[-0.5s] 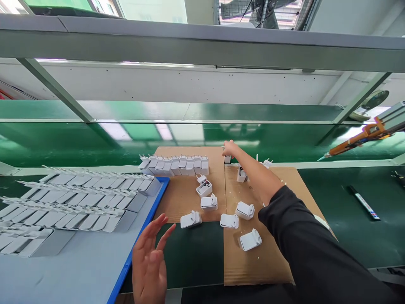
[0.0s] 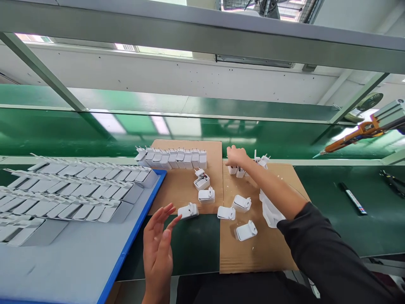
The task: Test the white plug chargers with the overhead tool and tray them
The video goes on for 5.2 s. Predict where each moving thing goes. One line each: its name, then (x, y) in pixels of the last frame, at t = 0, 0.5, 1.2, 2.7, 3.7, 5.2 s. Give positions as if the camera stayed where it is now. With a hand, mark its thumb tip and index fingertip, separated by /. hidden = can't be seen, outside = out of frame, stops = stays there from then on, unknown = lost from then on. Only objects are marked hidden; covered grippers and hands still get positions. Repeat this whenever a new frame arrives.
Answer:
white plug charger: (187, 211) (187, 211) (187, 211) (187, 211) (187, 211) (207, 212)
white plug charger: (241, 203) (241, 203) (241, 204) (242, 204) (242, 204) (209, 195)
left hand: (164, 228)/(162, 209) (218, 236)/(219, 219) (229, 221)/(232, 209) (203, 185)/(203, 177) (203, 184)/(202, 174) (207, 217)/(206, 209)
right hand: (226, 159)/(228, 153) (256, 191)/(252, 182) (244, 211)/(238, 207) (209, 178)/(205, 181) (250, 205)/(238, 194) (215, 203)/(208, 183)

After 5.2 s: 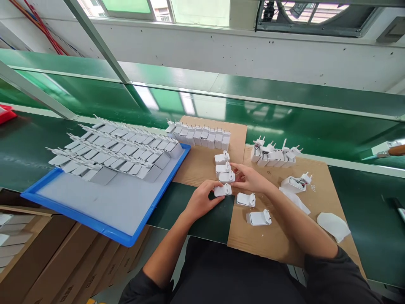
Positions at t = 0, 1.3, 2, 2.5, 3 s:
white plug charger: (221, 158) (167, 153) (104, 183) (104, 180) (109, 179)
white plug charger: (223, 168) (175, 163) (113, 189) (114, 184) (117, 182)
white plug charger: (222, 191) (186, 187) (124, 199) (127, 195) (126, 188)
white plug charger: (227, 177) (183, 172) (120, 193) (122, 189) (124, 185)
left hand: (222, 195)/(222, 188) (192, 194)/(153, 163) (134, 200)/(108, 185) (142, 196)/(105, 188) (140, 188)/(103, 184)
right hand: (231, 185)/(227, 164) (183, 178)/(169, 150) (108, 197)/(115, 192) (100, 183)/(98, 176) (130, 169)/(125, 171)

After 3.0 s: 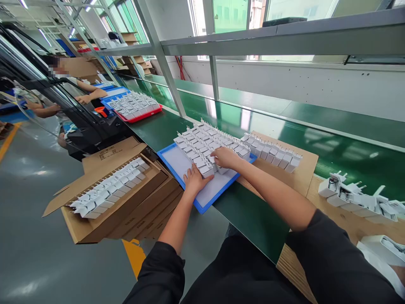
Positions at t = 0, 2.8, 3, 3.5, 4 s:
left hand: (213, 175)/(193, 163) (275, 219)/(274, 201) (309, 236)/(311, 214) (314, 236)/(309, 215) (316, 240)/(316, 227)
right hand: (218, 158)/(213, 159) (385, 279)/(368, 247) (347, 284)/(337, 244) (334, 267)/(327, 248) (386, 277)/(378, 260)

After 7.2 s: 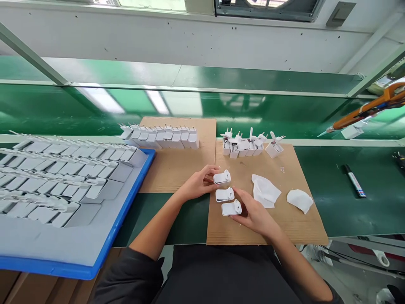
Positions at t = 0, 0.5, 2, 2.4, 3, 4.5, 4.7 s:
white plug charger: (225, 195) (223, 193) outside outside outside hidden hidden
white plug charger: (231, 209) (226, 203) outside outside outside hidden hidden
white plug charger: (221, 177) (221, 183) outside outside outside hidden hidden
left hand: (220, 186)/(220, 171) (223, 223)/(218, 172) (5, 223)/outside (18, 219)/outside (63, 224)/(47, 223) (152, 200)/(154, 193) (178, 190)/(178, 182)

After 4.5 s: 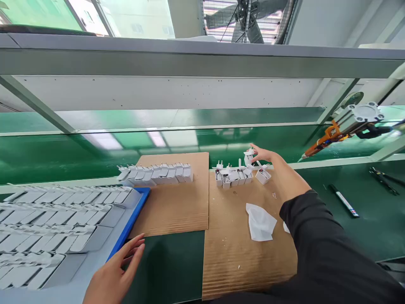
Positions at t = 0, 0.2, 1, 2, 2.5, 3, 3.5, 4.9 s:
orange and silver overhead tool: (335, 133) (335, 133) (335, 133) (332, 141) (364, 167) (348, 164) (347, 162) (387, 177)
white plug charger: (249, 157) (249, 154) (256, 199) (253, 198) (252, 191) (256, 190) (257, 190) (262, 199)
left hand: (144, 246)/(147, 237) (172, 230)/(173, 221) (254, 208)/(252, 190) (251, 205)/(254, 191) (254, 199)/(254, 191) (253, 198)/(257, 184) (255, 199)/(259, 185) (273, 209)/(267, 194)
right hand: (250, 162)/(249, 144) (248, 159)/(249, 144) (273, 197)/(273, 186) (294, 166)/(295, 151) (293, 200)/(299, 178) (288, 195)/(293, 175) (288, 195)/(290, 184) (299, 215)/(300, 184)

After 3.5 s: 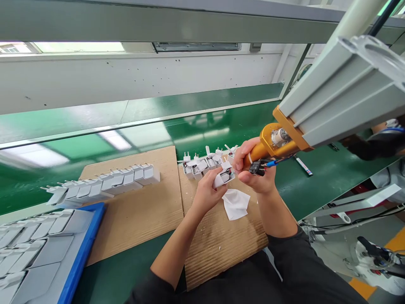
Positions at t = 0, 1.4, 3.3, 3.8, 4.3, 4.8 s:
orange and silver overhead tool: (288, 132) (313, 141) hidden (300, 140) (296, 139) (295, 139)
white plug charger: (188, 169) (188, 169) (188, 169) (188, 169) (188, 169) (189, 189)
white plug charger: (224, 176) (228, 183) (227, 184) (150, 204) (145, 211) (145, 211)
left hand: (224, 184)/(226, 170) (238, 190)/(234, 177) (241, 190)/(237, 176) (163, 207)/(159, 197) (186, 186)/(171, 166) (194, 194)/(185, 177)
right hand: (238, 177)/(242, 165) (242, 198)/(245, 164) unknown

